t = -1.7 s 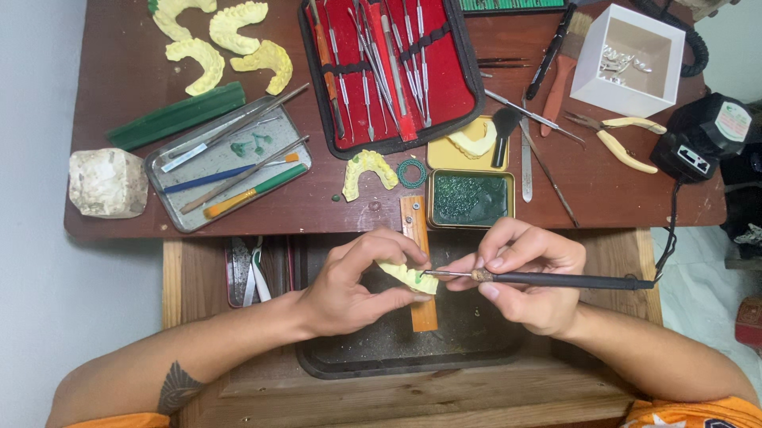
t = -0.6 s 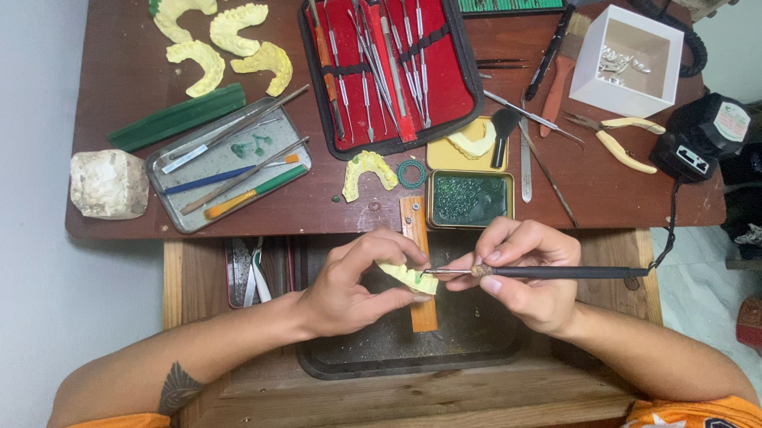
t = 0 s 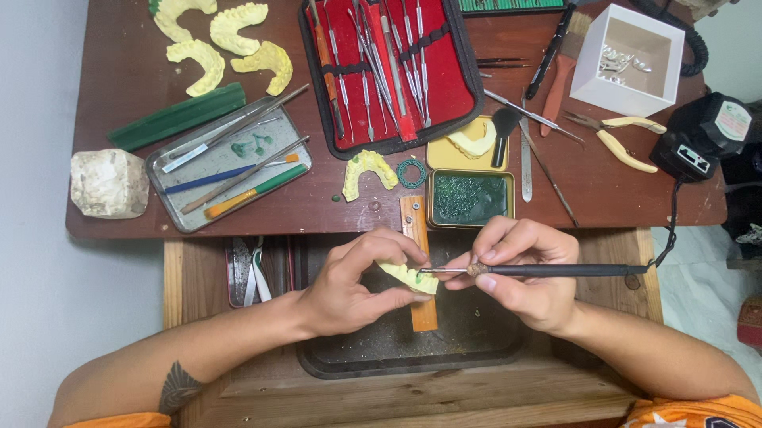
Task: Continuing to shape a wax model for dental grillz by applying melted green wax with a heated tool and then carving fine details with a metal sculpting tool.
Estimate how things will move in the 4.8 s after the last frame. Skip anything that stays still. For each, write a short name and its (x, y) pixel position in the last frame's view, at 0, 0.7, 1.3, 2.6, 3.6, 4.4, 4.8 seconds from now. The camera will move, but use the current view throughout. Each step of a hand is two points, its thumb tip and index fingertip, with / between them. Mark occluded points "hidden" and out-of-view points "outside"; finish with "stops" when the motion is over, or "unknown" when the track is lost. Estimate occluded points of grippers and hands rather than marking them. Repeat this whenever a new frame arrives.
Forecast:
black corded wax pen: (536, 270) (537, 271) (539, 270) (538, 274) (543, 263) (583, 202) (576, 200)
right hand: (480, 281)/(491, 264) (484, 281)/(497, 265) (487, 277)/(500, 260) (485, 284)/(498, 267) (491, 268)/(503, 252) (522, 207)/(539, 191) (515, 201)/(526, 184)

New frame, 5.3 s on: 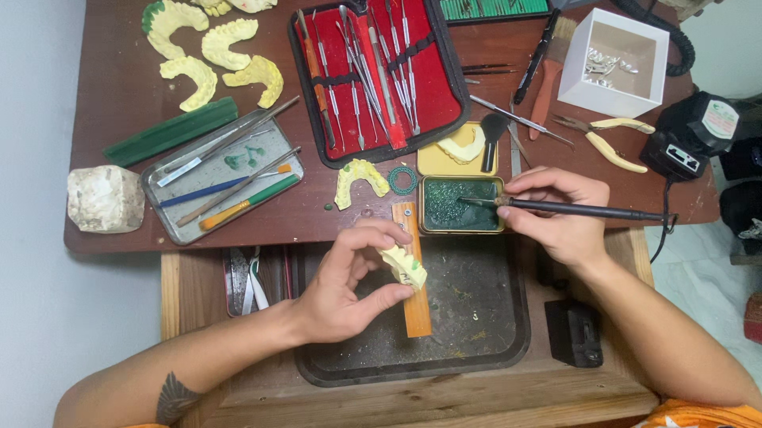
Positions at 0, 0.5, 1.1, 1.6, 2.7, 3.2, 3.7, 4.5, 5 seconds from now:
yellow dental cast with green wax: (405, 266) (402, 253) (406, 250) stops
left hand: (408, 292)/(390, 244) (407, 287)/(398, 223) (410, 290)/(398, 222) (411, 292)/(404, 226) (409, 287)/(405, 221) (412, 289)/(404, 224) (409, 287)/(406, 227) (409, 289)/(406, 221) (408, 287)/(408, 220)
right hand: (501, 210)/(513, 187) (497, 208)/(508, 194) (493, 214)/(506, 207) stops

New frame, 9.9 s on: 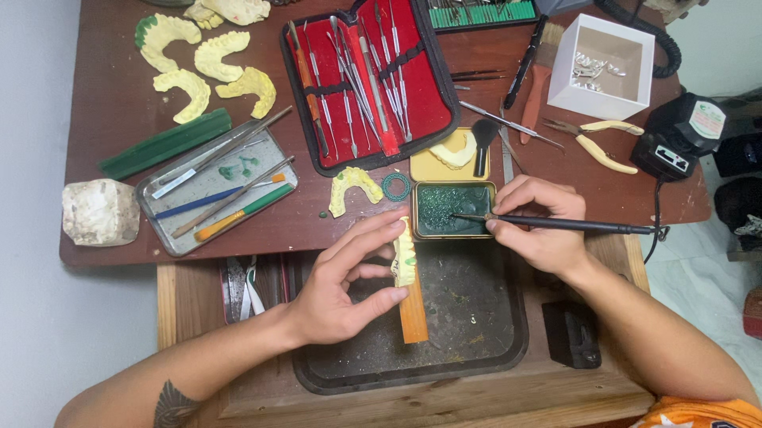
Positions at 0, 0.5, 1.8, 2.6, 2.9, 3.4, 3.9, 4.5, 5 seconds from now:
yellow dental cast with green wax: (405, 253) (404, 253) (404, 254) (406, 276) (404, 275) (405, 283) stops
black corded wax pen: (554, 224) (554, 223) (556, 224) (531, 270) (526, 257) (530, 261) (527, 265) stops
left hand: (403, 292)/(402, 227) (402, 292)/(402, 227) (403, 293)/(403, 226) (401, 309)/(413, 248) (397, 307)/(412, 247) (394, 309)/(418, 257) stops
right hand: (485, 218)/(498, 214) (485, 217)/(496, 213) (488, 218)/(502, 214) (481, 285)/(488, 264) (474, 277)/(483, 257) (479, 280)/(487, 263) (473, 286)/(482, 269) stops

